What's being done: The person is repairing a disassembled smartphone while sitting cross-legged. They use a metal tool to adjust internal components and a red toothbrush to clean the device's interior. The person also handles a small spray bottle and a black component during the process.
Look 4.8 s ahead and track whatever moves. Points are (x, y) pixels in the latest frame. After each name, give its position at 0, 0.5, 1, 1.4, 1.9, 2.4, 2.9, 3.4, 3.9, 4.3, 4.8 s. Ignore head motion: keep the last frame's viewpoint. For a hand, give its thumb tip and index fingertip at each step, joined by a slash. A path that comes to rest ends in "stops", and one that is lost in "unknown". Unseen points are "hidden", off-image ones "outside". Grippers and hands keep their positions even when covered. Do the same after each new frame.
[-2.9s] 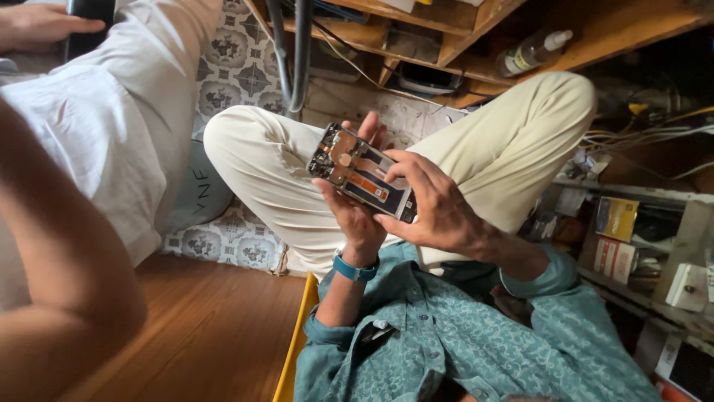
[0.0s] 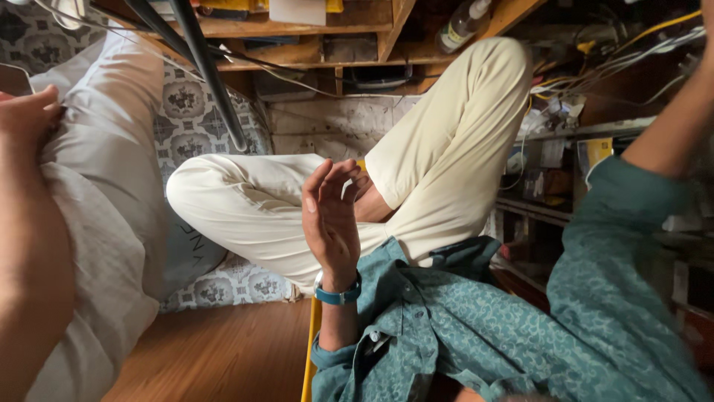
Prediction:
small black circuit board: hidden hidden hidden (405, 157) (336, 187) (345, 192) (352, 193) (356, 191) (370, 201) (345, 206) (358, 216)
red toothbrush: hidden hidden hidden hidden hidden hidden hidden hidden hidden (298, 179) (322, 183)
small clear spray bottle: (462, 27) (462, 27) (462, 27) (462, 27) (462, 27) (462, 27) (462, 27) (462, 27) (462, 27) (462, 27) (482, 14)
left hand: (309, 201)/(327, 164) (304, 201)/(326, 163) (304, 202)/(324, 163) (378, 197)/(368, 161) (315, 187)/(333, 174) (320, 188)/(338, 180) (328, 186)/(346, 180) (333, 185)/(354, 179) (348, 194)/(368, 186) (323, 198)/(343, 199) (342, 206)/(358, 212)

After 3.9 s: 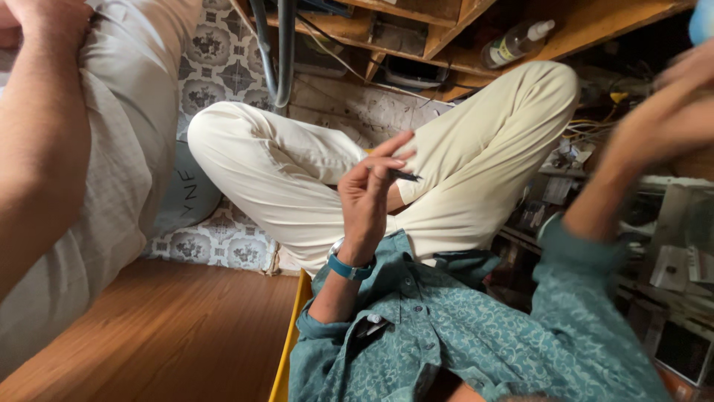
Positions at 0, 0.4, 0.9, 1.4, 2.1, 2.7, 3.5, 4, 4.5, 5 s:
small black circuit board: (402, 175) (373, 177) (381, 190) (418, 198) hidden hidden hidden (426, 200) (424, 202) (454, 220)
red toothbrush: hidden (333, 138) (354, 150) (395, 150) (425, 178) (431, 174) (429, 173) (395, 153) (391, 154) (433, 166)
small clear spray bottle: (514, 45) (514, 45) (532, 34) (552, 113) (455, 173) (461, 162) (464, 154) (547, 52) (551, 40) (554, 30)
left hand: (383, 163)/(403, 161) (354, 163)/(372, 169) (369, 177)/(381, 187) (414, 183)/(417, 182) (446, 218)/(438, 208) (455, 214)/(445, 205) (452, 210)/(440, 204) (415, 185)/(428, 189) (412, 188)/(425, 191) (449, 205)/(457, 209)
right hand: (659, 30)/(641, 45) (443, 142)/(440, 137) (531, 49)/(535, 23) (571, 132)/(628, 87) (441, 175)/(472, 123) (436, 174)/(468, 124) (444, 162)/(472, 119) (564, 65)/(575, 35) unknown

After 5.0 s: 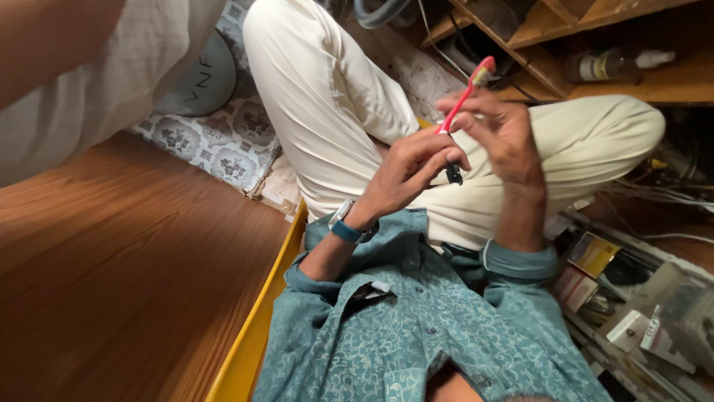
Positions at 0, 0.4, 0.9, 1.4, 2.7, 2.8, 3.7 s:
small black circuit board: (453, 171) (432, 147) (408, 121) (387, 97) (377, 94) (378, 93) (373, 98)
red toothbrush: (457, 107) (532, 57) (456, 86) (515, 76) (411, 106) (412, 107) (399, 103)
left hand: (457, 152)/(461, 161) (388, 121)/(395, 114) (372, 106)/(372, 94) (373, 108)/(372, 96) (372, 109)/(365, 97) stops
right hand: (462, 115)/(449, 105) (516, 76)/(506, 70) (460, 101)/(463, 80) (504, 96)/(522, 69) (425, 122)/(405, 96) (426, 124)/(407, 98) (421, 125)/(401, 98)

